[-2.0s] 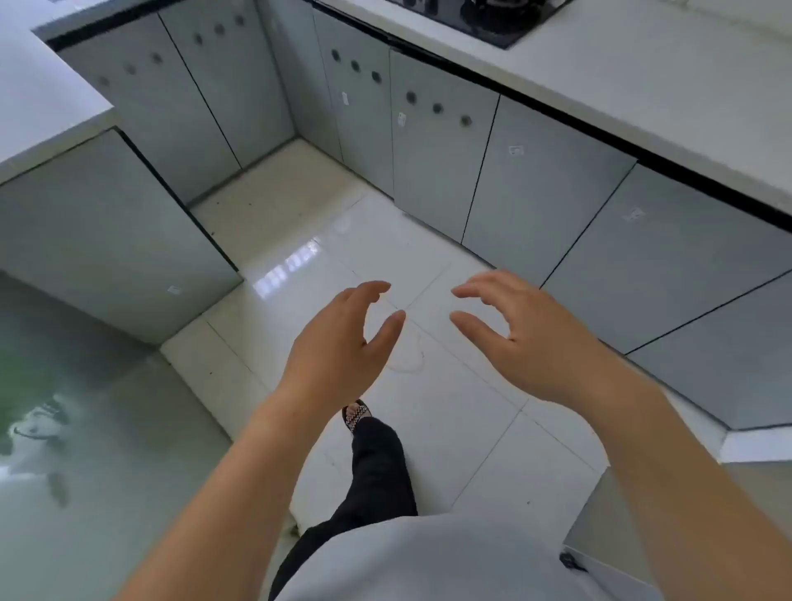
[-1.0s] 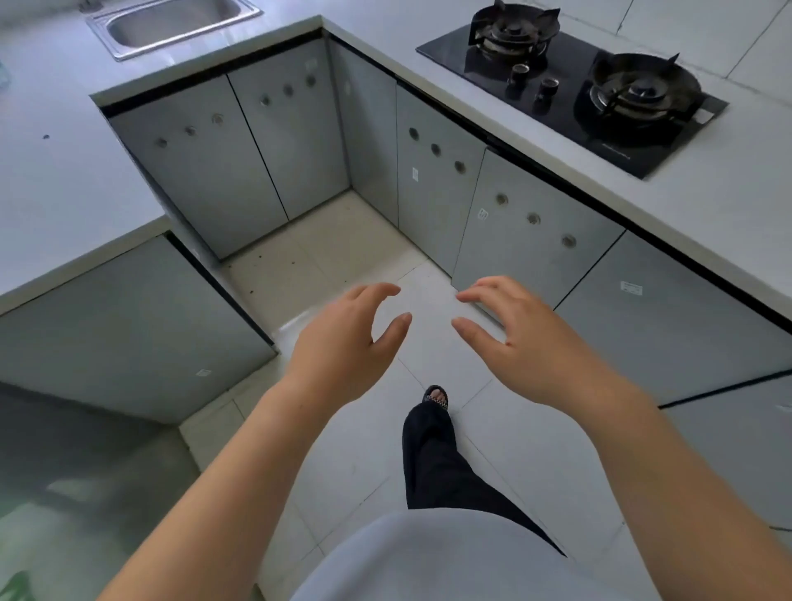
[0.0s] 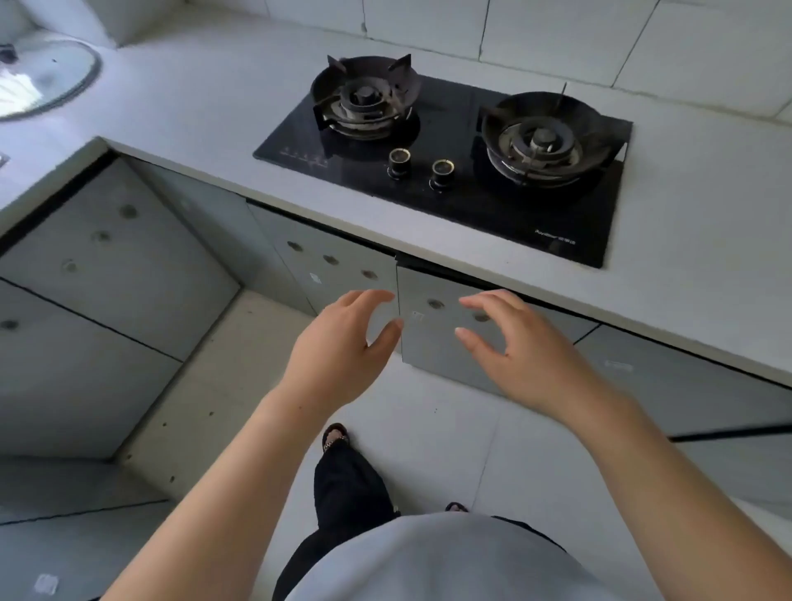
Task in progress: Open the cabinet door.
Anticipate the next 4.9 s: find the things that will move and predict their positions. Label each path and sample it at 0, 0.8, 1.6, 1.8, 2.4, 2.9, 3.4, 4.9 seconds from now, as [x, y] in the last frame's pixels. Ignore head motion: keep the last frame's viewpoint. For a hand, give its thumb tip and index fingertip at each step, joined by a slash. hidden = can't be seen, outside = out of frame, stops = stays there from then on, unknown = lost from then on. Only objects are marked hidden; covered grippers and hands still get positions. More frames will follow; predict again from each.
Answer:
grey vented cabinet door, right-hinged: [470, 337] [470, 337] [470, 337] [470, 337] [470, 337] [465, 340] [456, 350] [436, 415]
left hand: [401, 315]/[394, 287] [361, 257]/[372, 245] [367, 271]/[369, 257] [372, 276]/[375, 256] [370, 270]/[371, 246] [370, 288]/[370, 266] [389, 331]/[400, 327] [410, 431]/[412, 425]
right hand: [458, 325]/[456, 296] [399, 274]/[412, 263] [401, 302]/[411, 289] [406, 298]/[417, 284] [426, 286]/[441, 270] [424, 295]/[436, 282] [418, 318]/[434, 303] [409, 412]/[431, 395]

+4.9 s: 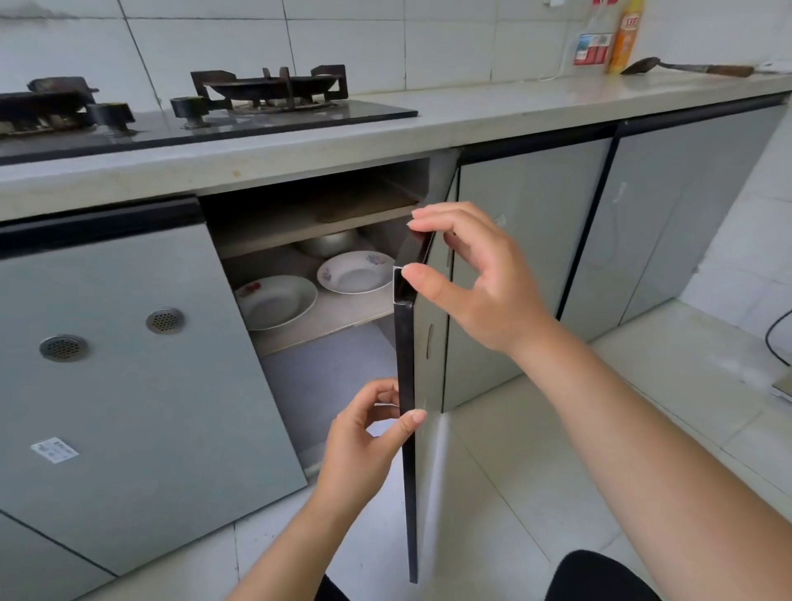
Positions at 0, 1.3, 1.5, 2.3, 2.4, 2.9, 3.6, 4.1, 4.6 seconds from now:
grey vented cabinet door, right-hinged: [424, 366] [598, 348] [599, 351] [439, 310] stops
grey vented cabinet door, left-hinged: [130, 397] [130, 397] [130, 397] [130, 397] [130, 397] [116, 401] [120, 421] [115, 453] [40, 511]
left hand: [421, 411]/[416, 395] [630, 389]/[638, 364] [569, 377]/[583, 354] [138, 342]/[146, 306] [96, 328]/[100, 289] [51, 311]/[42, 277] [42, 232]/[68, 238] outside/[21, 272] outside
right hand: [406, 259]/[407, 232] [734, 228]/[716, 218] [735, 198]/[717, 193] [251, 298]/[256, 284] [220, 289]/[227, 266] [194, 260]/[206, 255] [181, 302]/[193, 299] [141, 364]/[118, 352] outside

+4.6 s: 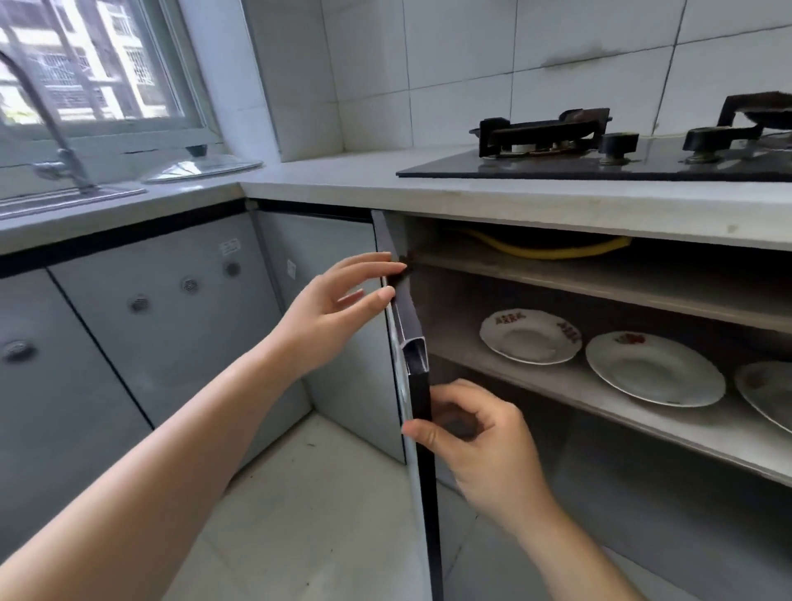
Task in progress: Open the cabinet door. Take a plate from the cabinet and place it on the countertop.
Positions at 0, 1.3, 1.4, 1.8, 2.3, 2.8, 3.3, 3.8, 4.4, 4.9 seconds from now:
grey vented cabinet door, left-hinged: [408, 409] [310, 407] [308, 408] [383, 350] stops
scalloped white plate with red and orange pattern: [531, 337] [531, 337] [531, 337] [531, 337] [531, 337] [531, 337] [522, 335] [523, 351] [522, 354] [515, 358]
left hand: [394, 290]/[411, 269] [212, 295]/[236, 254] [244, 302]/[266, 266] [447, 369]/[466, 340] [521, 400]/[525, 381] [499, 383]/[498, 370] [502, 386]/[500, 373] [501, 376]/[495, 359] [502, 370]/[490, 344] [494, 372]/[479, 344]
right hand: [401, 430]/[403, 405] [226, 429]/[232, 379] [258, 420]/[265, 369] [466, 419]/[466, 377] [548, 393]/[548, 372] [540, 372]/[543, 358] [526, 364]/[526, 359] [536, 387]/[531, 381] [548, 381]/[552, 374] [547, 372]/[553, 361]

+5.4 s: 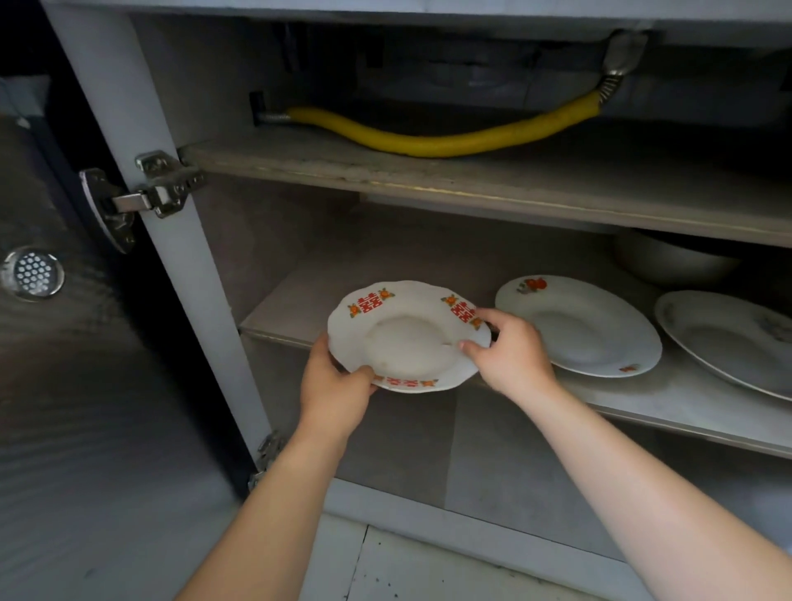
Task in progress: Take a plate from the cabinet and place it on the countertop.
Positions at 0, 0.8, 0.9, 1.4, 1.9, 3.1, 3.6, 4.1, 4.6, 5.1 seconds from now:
scalloped white plate with red and orange pattern: [408, 336] [402, 366] [406, 372] [443, 410] [451, 432] hidden hidden hidden hidden hidden
left hand: [375, 367]/[353, 320] [365, 408]/[331, 354] [364, 410]/[331, 359] [385, 452]/[360, 390] [343, 491]/[318, 403] unknown
right hand: [458, 341]/[472, 308] [458, 372]/[471, 339] [462, 376]/[476, 341] [509, 427]/[526, 382] [551, 485]/[570, 410] unknown

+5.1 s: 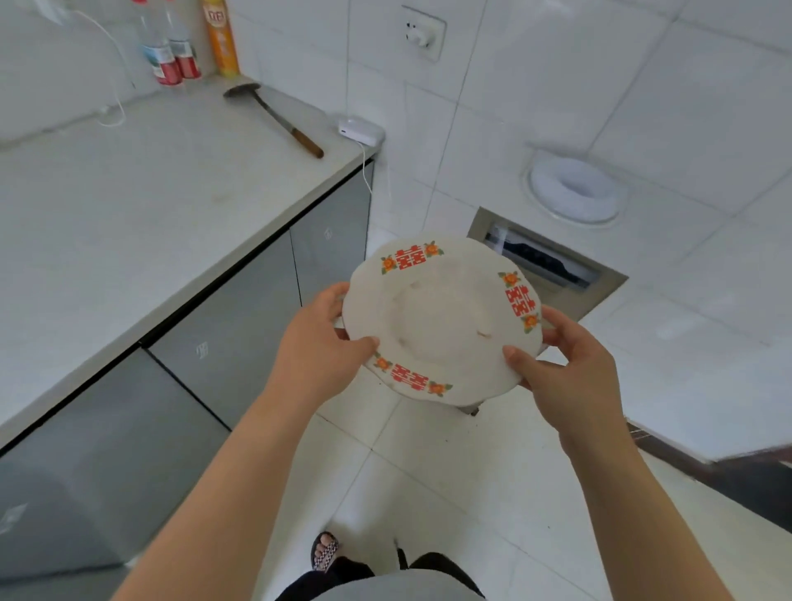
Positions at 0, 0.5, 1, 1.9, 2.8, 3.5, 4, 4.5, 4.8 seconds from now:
scalloped white plate with red and orange pattern: [442, 320] [355, 195] [265, 150] [201, 119] [210, 116] [190, 104] stops
left hand: [379, 340]/[356, 283] [312, 215]/[290, 182] [231, 169]/[203, 146] [174, 137]/[145, 126] [194, 132]/[167, 126] [175, 121]/[150, 114] [169, 116]/[157, 125] [149, 95]/[163, 111] [129, 113]/[135, 125]
right hand: [505, 350]/[529, 305] [402, 201]/[411, 175] [309, 154]/[307, 131] [235, 116]/[232, 101] [240, 117]/[232, 104] [218, 102]/[211, 91] [217, 92]/[215, 88] [184, 81]/[178, 90] [165, 102]/[164, 114]

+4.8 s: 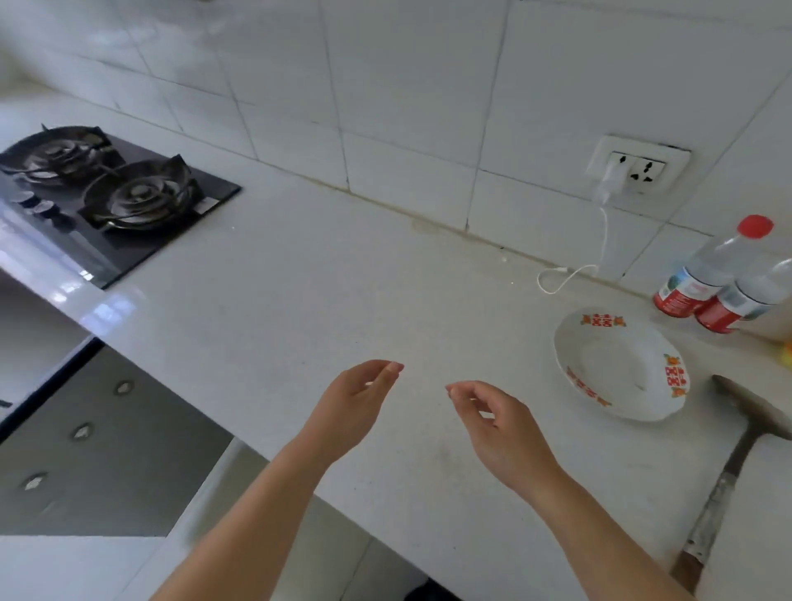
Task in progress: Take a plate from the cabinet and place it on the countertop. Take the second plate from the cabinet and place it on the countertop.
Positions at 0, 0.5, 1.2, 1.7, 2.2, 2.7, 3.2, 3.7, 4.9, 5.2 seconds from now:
left hand: [396, 362]/[406, 365] [4, 503]/[33, 484] outside outside outside outside outside outside [70, 314]/[84, 312] [119, 313]/[126, 308]
right hand: [453, 388]/[442, 391] [58, 502]/[55, 515] outside outside outside outside outside outside [75, 330]/[88, 329] [126, 322]/[134, 318]

